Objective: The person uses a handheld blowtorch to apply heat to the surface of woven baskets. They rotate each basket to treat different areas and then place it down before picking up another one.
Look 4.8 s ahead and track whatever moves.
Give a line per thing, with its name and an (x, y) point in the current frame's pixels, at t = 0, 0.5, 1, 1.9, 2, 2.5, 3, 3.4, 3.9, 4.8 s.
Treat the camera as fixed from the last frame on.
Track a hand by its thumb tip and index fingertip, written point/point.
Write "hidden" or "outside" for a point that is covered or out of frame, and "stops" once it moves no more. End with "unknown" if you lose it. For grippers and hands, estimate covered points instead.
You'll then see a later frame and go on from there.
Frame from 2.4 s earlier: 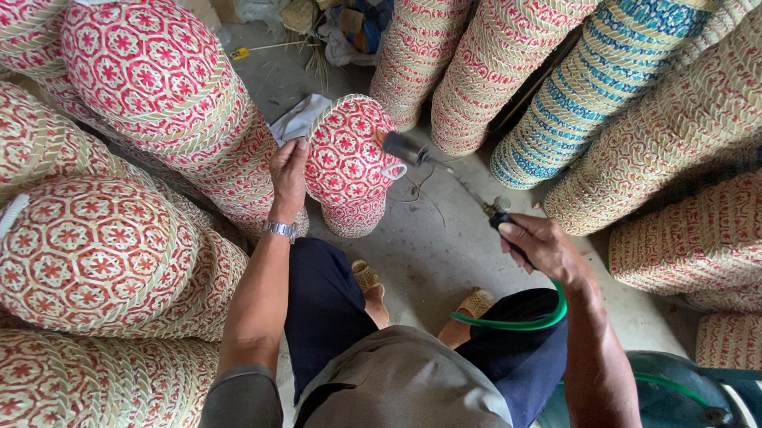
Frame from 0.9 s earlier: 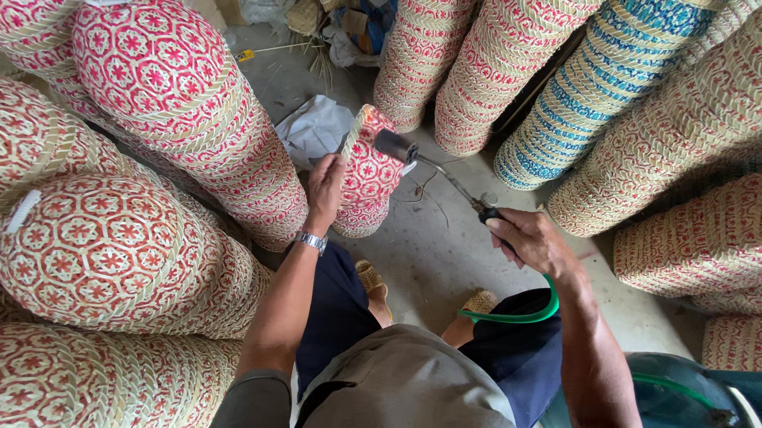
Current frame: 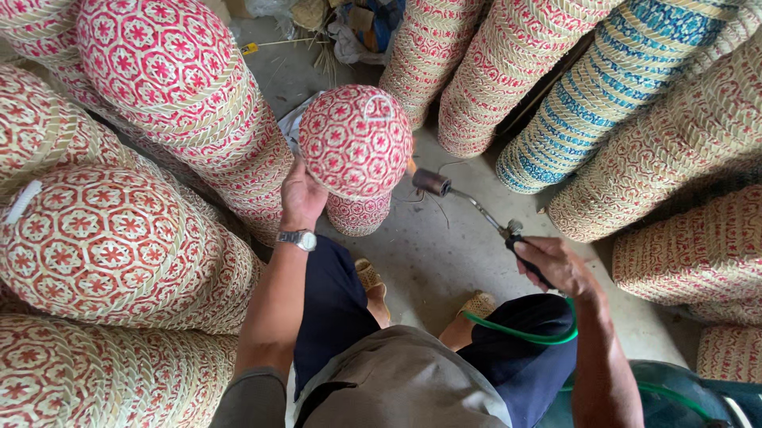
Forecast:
gas blowtorch with green hose: (479, 207) (461, 210) (492, 178) (521, 171) (533, 173) (499, 192) (475, 195) (440, 170) (410, 167) (411, 161)
red patterned woven dome basket: (355, 141) (368, 156) (358, 155) (353, 173) (354, 176) (356, 188) stops
long stack of red woven baskets: (506, 57) (506, 57) (506, 57) (506, 57) (506, 57) (506, 57) (506, 57) (506, 57) (513, 29) (562, 126)
left hand: (294, 154)/(312, 141) (330, 163)/(340, 156) (322, 170)/(328, 163) (366, 194)/(362, 161) (364, 198)/(362, 166) (456, 233)/(462, 227) (484, 246)/(485, 246) (445, 216)/(447, 209) (420, 201)/(423, 196) (421, 193)/(424, 187)
right hand: (516, 244)/(520, 269) (499, 248)/(505, 268) (520, 232)/(515, 249) (531, 218)/(522, 231) (539, 224)/(528, 236) (484, 257)/(485, 256) (465, 270)/(479, 240) (525, 194)/(552, 169) (548, 17)/outside (590, 191)/(676, 184)

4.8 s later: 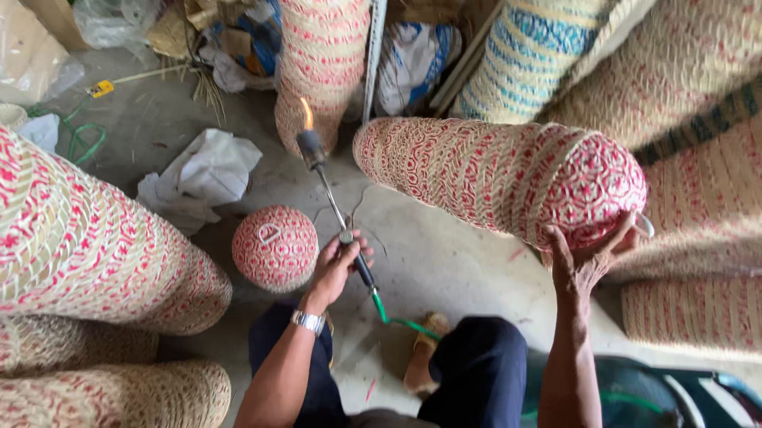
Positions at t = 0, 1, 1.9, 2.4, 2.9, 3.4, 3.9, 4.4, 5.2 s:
gas blowtorch with green hose: (336, 208) (461, 225) (480, 204) (482, 201) (480, 212) (443, 233) (457, 243) (491, 291) (433, 315)
red patterned woven dome basket: hidden hidden hidden hidden (342, 260) (380, 281) (392, 339) (339, 297) (270, 237)
long stack of red woven baskets: (506, 176) (501, 291) (470, 255) (468, 261) (517, 303) stops
left hand: (354, 246)/(358, 235) (465, 288)/(465, 274) (392, 214)/(374, 198) (386, 244)/(376, 245) (373, 268)/(367, 268) (387, 288)/(390, 278) (391, 327)/(395, 332) (296, 289)/(299, 300) (166, 258)/(193, 235)
right hand: (544, 224)/(636, 211) (436, 314)/(442, 282) (466, 274)/(465, 270) (473, 274)/(471, 266) (472, 278)/(472, 273) (420, 299)/(435, 302) (441, 300)/(453, 308) (486, 358)/(485, 371) (476, 390)/(485, 398)

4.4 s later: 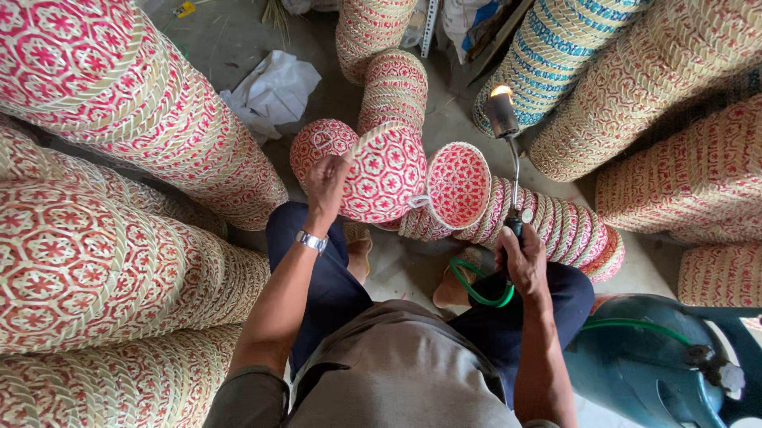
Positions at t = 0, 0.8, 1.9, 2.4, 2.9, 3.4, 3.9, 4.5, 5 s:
gas blowtorch with green hose: (516, 170) (461, 185) (477, 165) (470, 167) (450, 185) (470, 166) (443, 144) (430, 167) (426, 180)
red patterned woven dome basket: (381, 172) (329, 113) (326, 118) (334, 120) (328, 118) (332, 125) (353, 127) (355, 118) (333, 111)
left hand: (347, 159)/(348, 172) (251, 115)/(271, 101) (253, 83)/(268, 96) (286, 88)/(290, 110) (268, 92)/(273, 120) (285, 108)/(290, 129) (343, 146)/(342, 135) (341, 146)/(342, 132) (310, 132)/(312, 121)
right hand: (505, 228)/(503, 243) (493, 247)/(500, 260) (509, 221)/(515, 245) (509, 222)/(518, 237) (488, 241)/(498, 258) (504, 220)/(512, 237) (476, 201)/(489, 198) (467, 217)/(480, 212) (466, 235)/(477, 230)

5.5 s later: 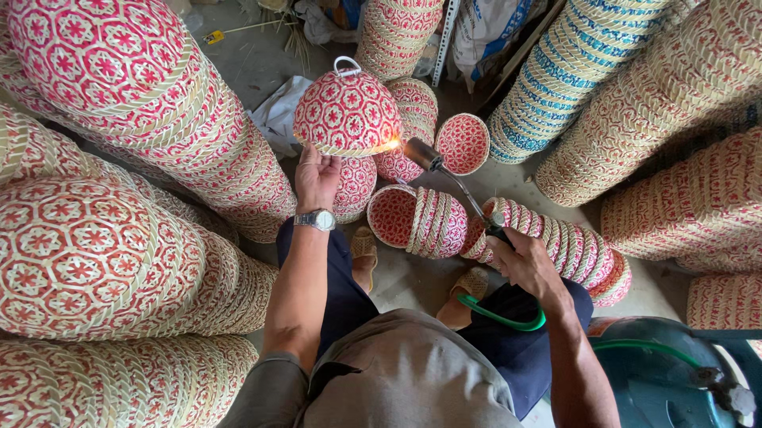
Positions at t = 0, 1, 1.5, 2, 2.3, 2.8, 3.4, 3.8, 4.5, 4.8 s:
gas blowtorch with green hose: (462, 189) (503, 167) (486, 170) (485, 131) (479, 115) (516, 130) (438, 192) (431, 194) (414, 184) (440, 193)
red patterned woven dome basket: (348, 114) (372, 143) (355, 104) (384, 121) (403, 137) (448, 203) (415, 166) (396, 140) (381, 129) (362, 122)
left hand: (304, 143)/(312, 137) (320, 133)/(333, 120) (358, 162)/(373, 150) (376, 187)/(388, 177) (400, 208)/(410, 195) (412, 203)/(390, 166) (374, 196)/(377, 184) (365, 186)/(359, 169) (363, 183)/(350, 165) (354, 179)/(338, 162)
right hand: (490, 242)/(498, 255) (537, 216)/(539, 238) (521, 224)/(528, 221) (511, 191)/(513, 190) (477, 180)/(492, 186) (502, 195)/(515, 198) (467, 237)/(472, 224) (455, 241)/(464, 225) (440, 232)/(448, 230) (462, 247)/(470, 238)

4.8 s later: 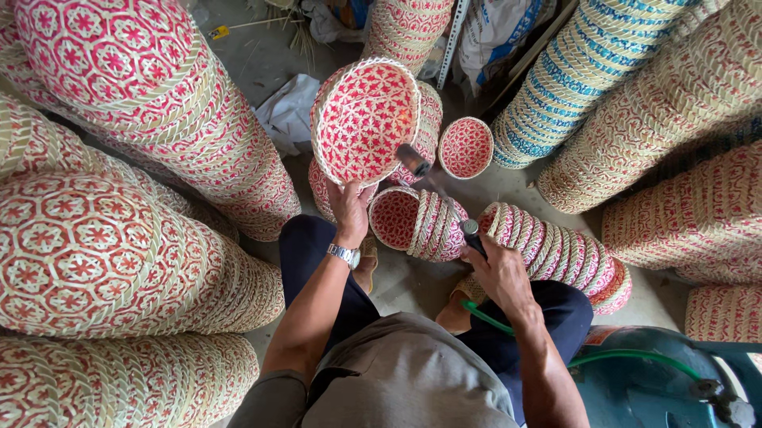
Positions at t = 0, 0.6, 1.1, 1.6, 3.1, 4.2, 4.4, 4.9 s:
gas blowtorch with green hose: (443, 195) (460, 195) (431, 187) (435, 202) (452, 196) (516, 139) (510, 136) (499, 154)
red patterned woven dome basket: (366, 122) (371, 124) (402, 140) (418, 146) (402, 153) (432, 170) (438, 212) (445, 261)
left hand: (356, 180)/(340, 162) (360, 181)/(341, 163) (378, 186)/(371, 171) (369, 169)/(372, 159) (355, 168)/(354, 158) (406, 218)/(400, 201) (387, 185)/(364, 159) (390, 229)/(403, 219)
right hand: (464, 250)/(473, 241) (475, 252)/(484, 251) (455, 237)/(464, 235) (460, 246)/(469, 242) (471, 243)/(482, 242) (481, 193)/(493, 203) (493, 203)/(510, 209) (494, 218)/(498, 214)

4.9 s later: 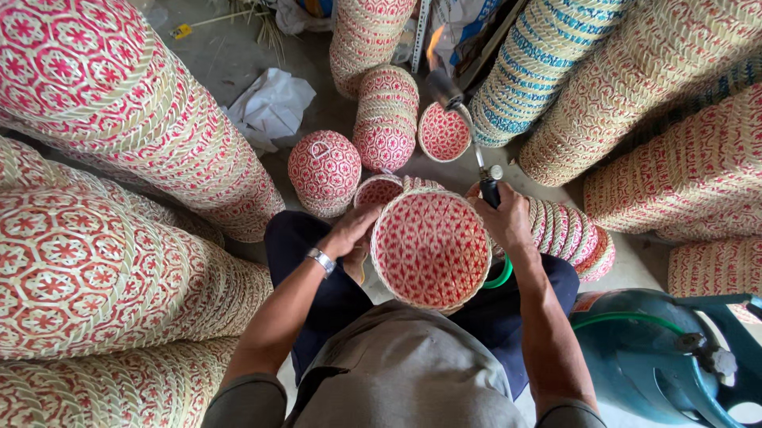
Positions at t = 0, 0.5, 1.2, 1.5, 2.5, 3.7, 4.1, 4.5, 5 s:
gas blowtorch with green hose: (474, 137) (468, 141) (392, 196) (443, 191) (458, 134) (445, 158) (457, 165) (472, 145) (497, 138)
red patterned woven dome basket: (430, 248) (406, 209) (359, 143) (341, 143) (389, 170) (334, 134) (327, 125) (300, 117) (317, 158)
left hand: (372, 222)/(385, 210) (366, 217)/(368, 204) (333, 182)/(318, 167) (318, 181)/(302, 168) (401, 229)/(395, 223) (293, 152)/(299, 145) (272, 147)/(283, 135) (263, 144)/(272, 132) (284, 172)/(292, 168)
right hand: (475, 202)/(478, 197) (479, 195)/(486, 197) (425, 233)/(434, 229) (461, 236)/(474, 239) (455, 187)/(457, 202) (482, 210)/(485, 228) (487, 206)/(489, 225) (493, 201)/(490, 219) (510, 191)/(504, 205)

